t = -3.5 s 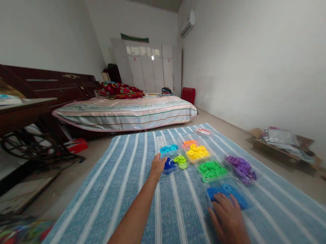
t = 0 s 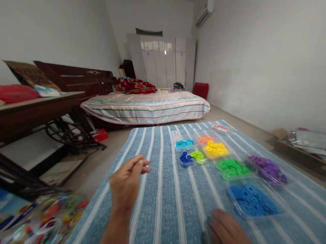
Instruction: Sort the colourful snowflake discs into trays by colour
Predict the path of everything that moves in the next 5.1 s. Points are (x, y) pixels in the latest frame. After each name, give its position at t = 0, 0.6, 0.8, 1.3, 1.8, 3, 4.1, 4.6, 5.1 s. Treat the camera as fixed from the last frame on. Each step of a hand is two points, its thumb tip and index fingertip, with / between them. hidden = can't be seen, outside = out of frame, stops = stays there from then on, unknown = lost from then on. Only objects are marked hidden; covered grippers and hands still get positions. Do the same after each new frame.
clear tray for navy and lime discs: (192, 159) (185, 164) (168, 190) (171, 188) (155, 148) (142, 161) stops
clear tray for light blue discs: (184, 144) (184, 144) (184, 144) (184, 144) (184, 144) (165, 182) (169, 149) (172, 146) (172, 146)
left hand: (142, 162)/(144, 158) (160, 165)/(160, 163) (158, 163)/(163, 164) (158, 163)/(169, 170) (160, 166)/(166, 168) (151, 161)/(164, 163) (163, 165)/(168, 166) stops
right hand: (210, 220)/(205, 213) (192, 171)/(190, 173) (182, 189)/(182, 197) (186, 176)/(184, 179) (166, 147)/(164, 150) (172, 181)/(175, 188) (174, 149)/(173, 146) (208, 149)/(211, 149) (220, 138)/(222, 139)

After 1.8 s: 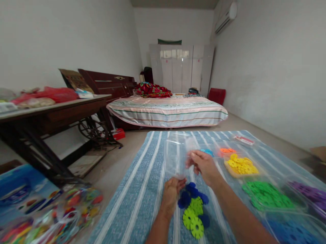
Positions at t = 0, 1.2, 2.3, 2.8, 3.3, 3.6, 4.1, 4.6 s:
clear tray for navy and lime discs: (178, 156) (162, 166) stops
clear tray for light blue discs: (206, 152) (189, 197) (188, 156) (191, 154) stops
clear tray for yellow discs: (241, 166) (241, 166) (241, 166) (241, 166) (237, 161) (226, 168) (195, 174) (224, 157)
left hand: (180, 175)/(185, 177) (170, 168)/(183, 172) (184, 175)/(187, 176) (185, 173)/(187, 174) (185, 174)/(187, 174) (186, 174)/(188, 173) (181, 172)/(189, 172) (188, 176)/(192, 177)
right hand: (189, 155)/(186, 158) (198, 198)/(201, 207) (194, 158)/(192, 154) (233, 163)/(236, 162) (249, 151)/(251, 153) (242, 154)/(241, 157) (203, 172)/(203, 176) (237, 146)/(235, 146)

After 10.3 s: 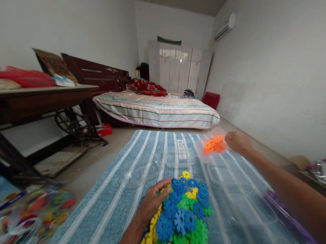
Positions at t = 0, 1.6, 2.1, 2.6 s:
clear tray for purple discs: (288, 214) (288, 214) (258, 196) (237, 183)

